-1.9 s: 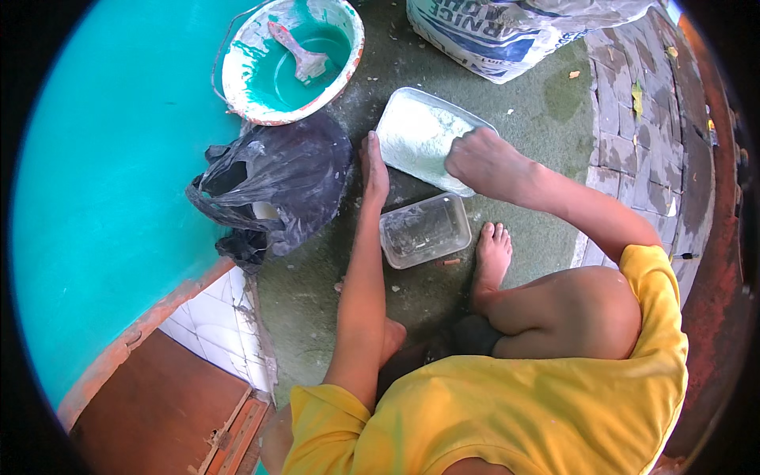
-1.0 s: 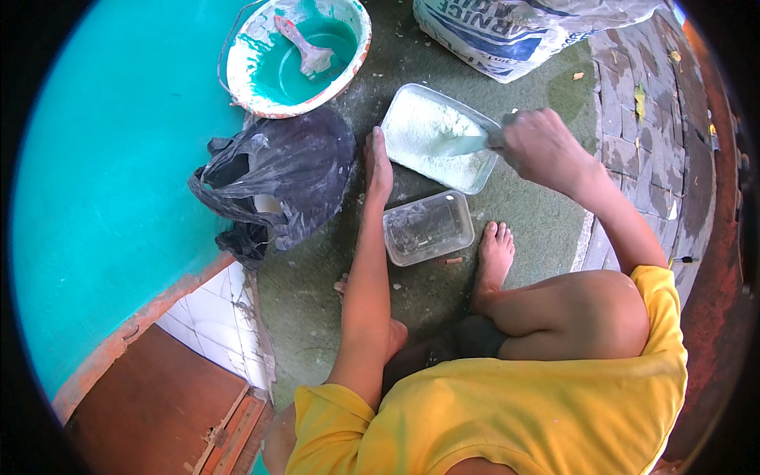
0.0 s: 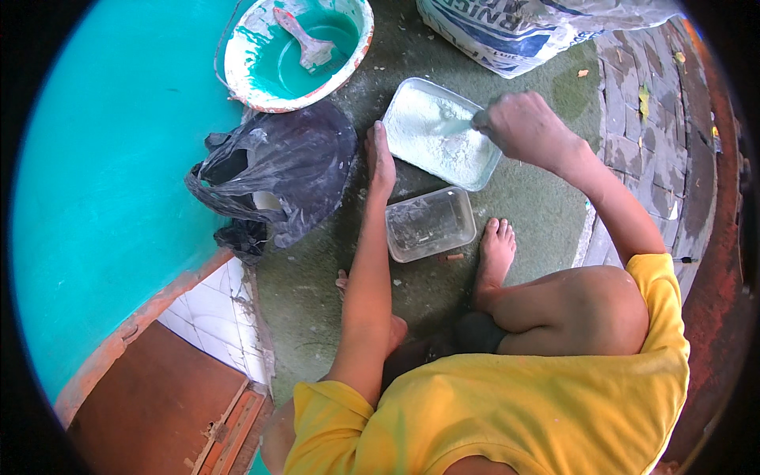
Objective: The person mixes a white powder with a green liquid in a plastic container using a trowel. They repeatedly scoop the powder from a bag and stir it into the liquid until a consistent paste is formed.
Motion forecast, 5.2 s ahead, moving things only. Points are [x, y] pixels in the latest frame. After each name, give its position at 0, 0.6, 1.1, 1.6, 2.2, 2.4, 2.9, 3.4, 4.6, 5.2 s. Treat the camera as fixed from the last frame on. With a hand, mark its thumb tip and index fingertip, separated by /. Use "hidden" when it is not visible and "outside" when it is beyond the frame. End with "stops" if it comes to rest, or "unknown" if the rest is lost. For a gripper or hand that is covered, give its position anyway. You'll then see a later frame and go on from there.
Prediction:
small metal trowel: [468, 123] [461, 140] [468, 112] [514, 166] [491, 128] [475, 123] [502, 146] [488, 125] [466, 138] [493, 134]
left hand: [376, 126]/[382, 126] [377, 125]/[381, 125] [377, 121]/[383, 125] [384, 115]/[397, 119] unknown
right hand: [499, 127]/[498, 129] [502, 138]/[502, 141] [505, 120]/[503, 121] [522, 167]/[518, 169] [488, 139]/[484, 129] [485, 142]/[475, 130] [506, 153]/[503, 156] [491, 128]/[486, 127] [477, 147]/[474, 147] [512, 133]/[513, 136]

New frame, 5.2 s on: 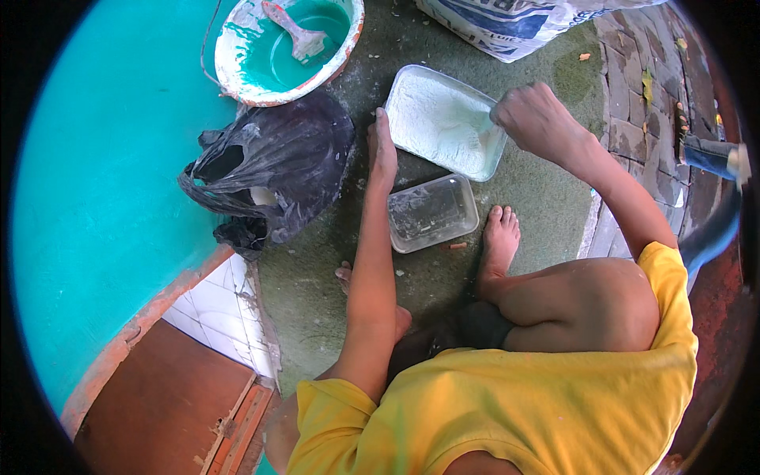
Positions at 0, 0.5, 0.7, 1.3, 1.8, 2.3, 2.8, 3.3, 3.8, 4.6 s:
small metal trowel: [488, 116] [462, 106] [457, 88] [504, 125] [529, 108] outside hidden hidden hidden hidden
left hand: [377, 112]/[382, 118] [373, 114]/[379, 120] [380, 110]/[389, 116] [382, 111]/[388, 119] [377, 128]/[362, 128] unknown
right hand: [512, 118]/[514, 121] [497, 113]/[498, 114] [483, 98]/[485, 98] [514, 130]/[509, 120] [552, 118]/[543, 94] unknown

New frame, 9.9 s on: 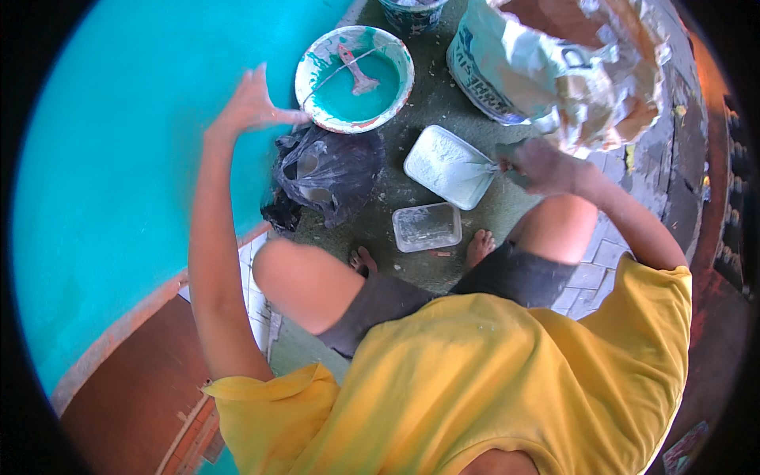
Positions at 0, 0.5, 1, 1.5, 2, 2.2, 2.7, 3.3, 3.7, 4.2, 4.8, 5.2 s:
paint-stained bucket with wire handle: [354, 78] [354, 78] [372, 93] [374, 92] [379, 104] [386, 108] [390, 111] [393, 115] stops
pink-handled paintbrush: [357, 74] [357, 74] [356, 73] [422, 102] [435, 112] [442, 111] stops
left hand: [303, 103]/[264, 61] [300, 64]/[301, 72] [326, 82]/[326, 68] [322, 93]/[321, 78] [322, 104]/[320, 92] [325, 107]/[325, 96] [330, 112]/[332, 101] [337, 120]/[341, 108] [339, 121]/[343, 109] [339, 123]/[344, 111] [340, 125]/[345, 115] [339, 124]/[344, 117]
right hand: [514, 177]/[512, 170] [417, 128]/[422, 121] [349, 75]/[364, 71] [444, 84]/[436, 97] [451, 113]/[447, 106] [455, 120]/[451, 104] stops

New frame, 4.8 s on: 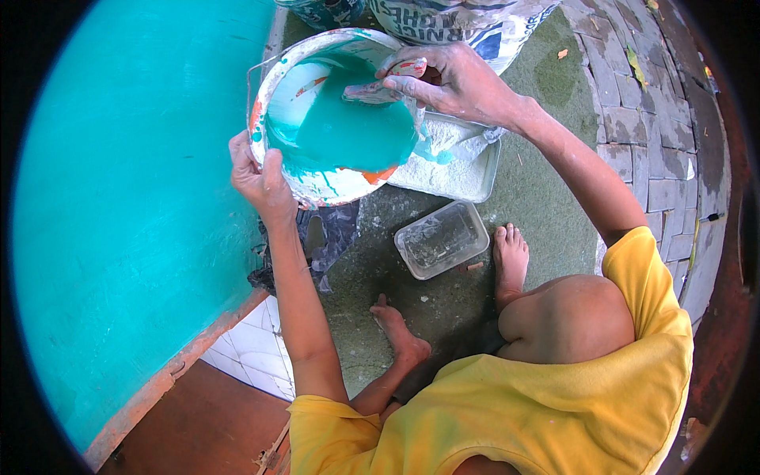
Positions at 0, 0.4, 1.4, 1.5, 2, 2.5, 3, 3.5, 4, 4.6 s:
small metal trowel: [486, 138] [486, 138] [486, 138] [486, 138] [486, 138] [486, 138] [486, 138] [486, 138] [486, 138] [488, 161]
paint-stained bucket with wire handle: [336, 116] [336, 115] [337, 117] [338, 117] [337, 119] [336, 118] [337, 119] [311, 111] [297, 95] [293, 91]
pink-handled paintbrush: [382, 87] [381, 87] [379, 88] [380, 88] [378, 89] [377, 88] [375, 88] [344, 95] [326, 78] [326, 78]
left hand: [276, 153]/[275, 140] [275, 152]/[276, 143] [277, 153]/[277, 148] [278, 154]/[277, 151] [278, 155]/[276, 163] [277, 155]/[277, 159] [277, 156]/[277, 160] [251, 146]/[243, 128] [248, 134]/[241, 120] [231, 126]/[240, 123]
right hand: [397, 85]/[390, 71] [394, 86]/[389, 73] [392, 88]/[388, 75] [392, 88]/[388, 75] [391, 90]/[387, 77] [391, 88]/[385, 74] [388, 87]/[383, 74] [342, 89]/[349, 87] [441, 114]/[443, 91] [512, 166]/[508, 154]

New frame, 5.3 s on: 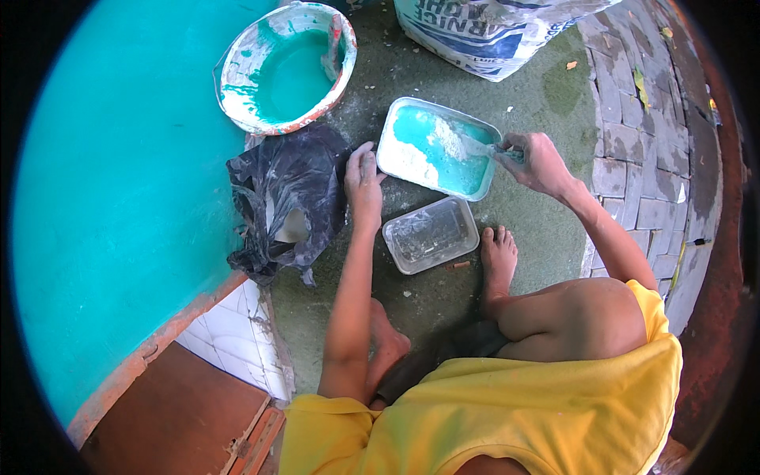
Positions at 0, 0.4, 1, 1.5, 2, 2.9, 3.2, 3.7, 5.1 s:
small metal trowel: [493, 151] [464, 164] [467, 139] [474, 151] [481, 130] [483, 179] [474, 165] [471, 162] [480, 163]
plastic mixing container with white powder: [438, 148] [439, 148] [435, 150] [437, 150] [438, 152] [437, 156] [437, 157] [438, 157] [430, 161]
left hand: [370, 154]/[373, 145] [373, 156]/[376, 148] [374, 154]/[378, 145] [375, 154]/[381, 143] [378, 163]/[383, 151] [384, 172]/[388, 159] [384, 172]/[387, 159] [382, 172]/[384, 161] [294, 116]/[301, 104]
right hand: [500, 156]/[505, 148] [477, 174]/[479, 164] [491, 151]/[478, 141] [499, 158]/[488, 151] [508, 140]/[494, 128] [496, 181]/[501, 185] [484, 169]/[490, 163] [496, 174]/[491, 161] [387, 97]/[372, 72]

